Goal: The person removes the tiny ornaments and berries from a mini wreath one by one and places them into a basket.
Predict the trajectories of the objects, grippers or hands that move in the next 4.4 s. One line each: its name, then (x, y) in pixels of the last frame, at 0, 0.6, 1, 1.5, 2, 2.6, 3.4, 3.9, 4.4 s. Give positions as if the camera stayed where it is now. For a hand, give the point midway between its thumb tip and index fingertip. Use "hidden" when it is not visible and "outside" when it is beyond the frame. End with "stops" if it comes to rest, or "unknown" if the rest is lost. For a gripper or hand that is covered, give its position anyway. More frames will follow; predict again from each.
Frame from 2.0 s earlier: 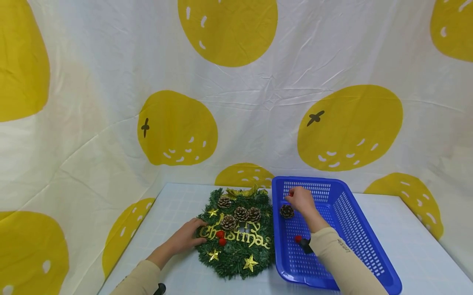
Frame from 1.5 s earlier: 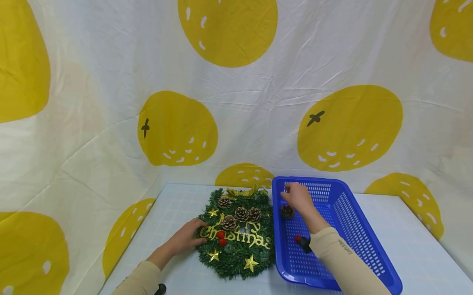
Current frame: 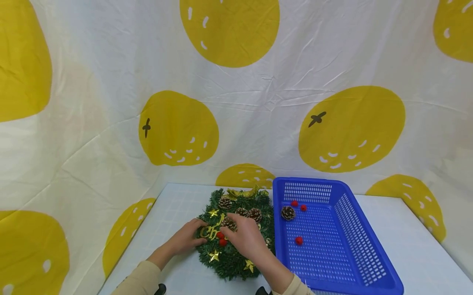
small red berry: (223, 243) (223, 242) (223, 242) (222, 242) (222, 240) (223, 240) (232, 208) (250, 191) (264, 184)
right hand: (221, 224) (218, 238) (218, 241) (218, 247) (219, 248) (220, 246) (231, 209) (246, 191) (261, 184)

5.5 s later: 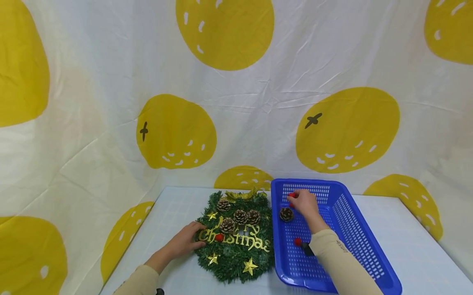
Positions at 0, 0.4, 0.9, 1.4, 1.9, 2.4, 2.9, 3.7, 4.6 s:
small red berry: (293, 195) (282, 205) stops
right hand: (291, 200) (289, 198) (269, 186) (243, 190) (222, 208) (214, 228) (212, 239) (215, 236) (222, 224)

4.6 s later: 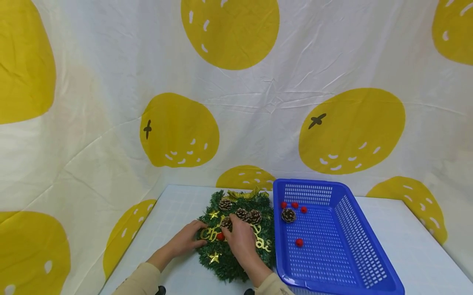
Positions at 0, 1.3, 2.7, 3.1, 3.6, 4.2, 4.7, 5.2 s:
small brown pine cone: (228, 224) (231, 204) (270, 178) (281, 177) (298, 185) (296, 197) (293, 205) (293, 205)
right hand: (224, 224) (228, 203) (270, 177) (280, 176) (297, 185) (296, 200) (295, 198) (282, 185)

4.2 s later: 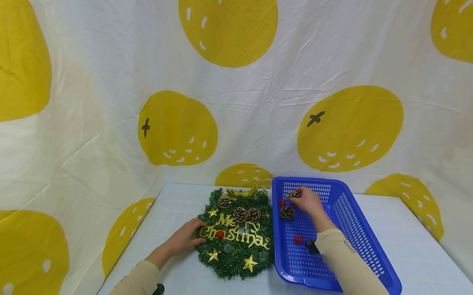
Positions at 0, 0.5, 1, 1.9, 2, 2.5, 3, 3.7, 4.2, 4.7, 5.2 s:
small red berry: (220, 234) (220, 234) (220, 234) (220, 234) (220, 234) (220, 234) (220, 234) (219, 234) (219, 234) (219, 234) (219, 222)
right hand: (294, 198) (293, 196) (281, 183) (246, 193) (242, 195) (232, 210) (221, 228) (218, 232) (216, 238) (216, 238) (215, 224)

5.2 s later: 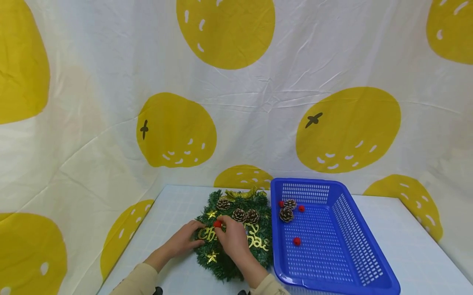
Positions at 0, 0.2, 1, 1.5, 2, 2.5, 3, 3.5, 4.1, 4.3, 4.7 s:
small red berry: (217, 224) (217, 217) (244, 183) (273, 176) (289, 181) (294, 191) hidden hidden (281, 203) stops
right hand: (213, 226) (212, 219) (240, 182) (271, 174) (286, 180) (291, 192) (290, 191) (276, 176) (246, 177) (239, 182) (232, 196)

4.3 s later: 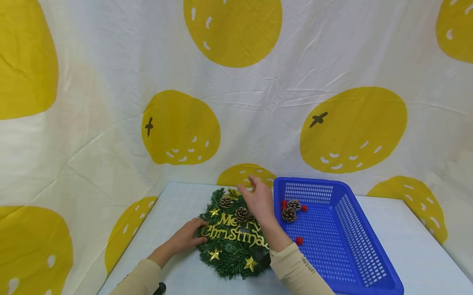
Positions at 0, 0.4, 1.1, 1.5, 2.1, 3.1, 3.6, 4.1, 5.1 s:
small brown pine cone: (242, 214) (241, 213) (241, 213) (241, 213) (240, 213) (238, 206) (243, 200) (256, 188) (285, 178)
right hand: (243, 181) (236, 194) (236, 208) (237, 211) (237, 212) (233, 205) (237, 197) (249, 185) (281, 175)

